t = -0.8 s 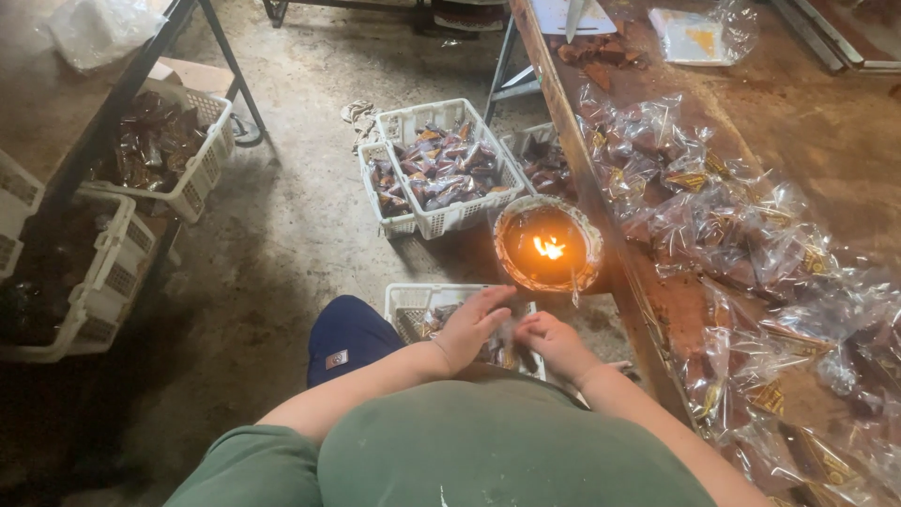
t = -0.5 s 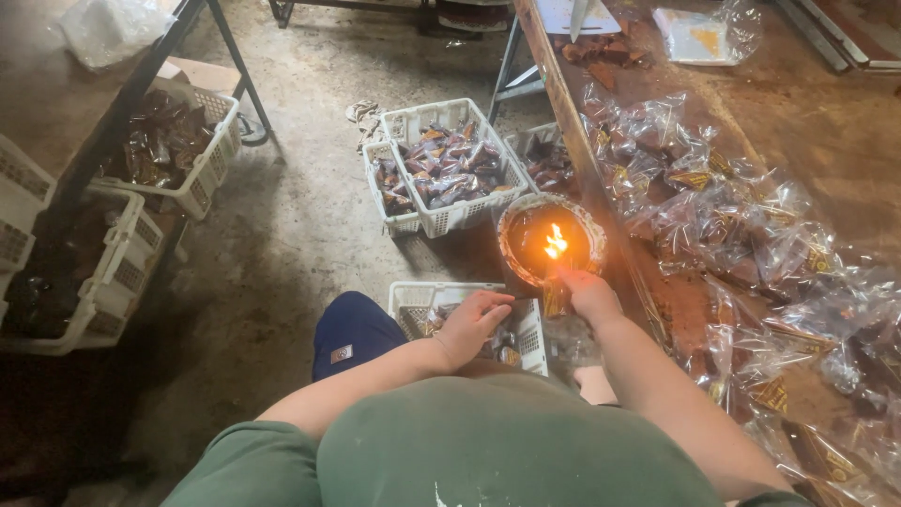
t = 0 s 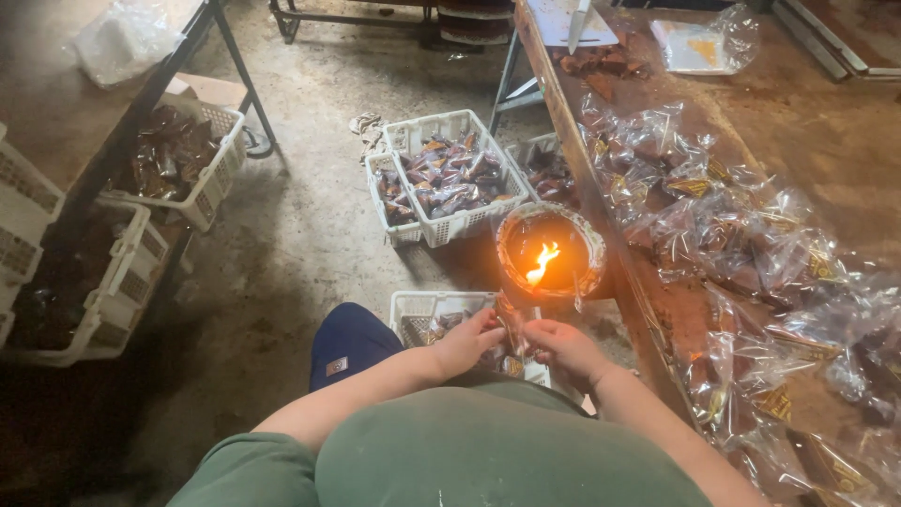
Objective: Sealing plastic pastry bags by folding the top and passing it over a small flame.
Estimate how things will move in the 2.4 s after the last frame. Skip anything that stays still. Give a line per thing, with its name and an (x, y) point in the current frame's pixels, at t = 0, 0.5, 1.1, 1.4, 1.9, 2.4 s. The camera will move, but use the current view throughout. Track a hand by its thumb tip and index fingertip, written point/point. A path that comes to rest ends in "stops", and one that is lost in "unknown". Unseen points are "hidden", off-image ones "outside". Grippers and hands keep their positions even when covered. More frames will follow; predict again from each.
clear plastic bag of brown pastry: (741, 310) (734, 309) (804, 309) (549, 333) (533, 355) (518, 338)
left hand: (508, 332)/(503, 322) (511, 331)/(498, 318) (523, 344)/(523, 336) (530, 338)/(530, 315) (530, 351)/(529, 336) (512, 317)/(506, 322)
right hand: (520, 329)/(517, 336) (692, 313)/(717, 297) (760, 302)/(803, 308) (544, 380)/(556, 344) (549, 331)/(549, 327) (546, 335)/(546, 336)

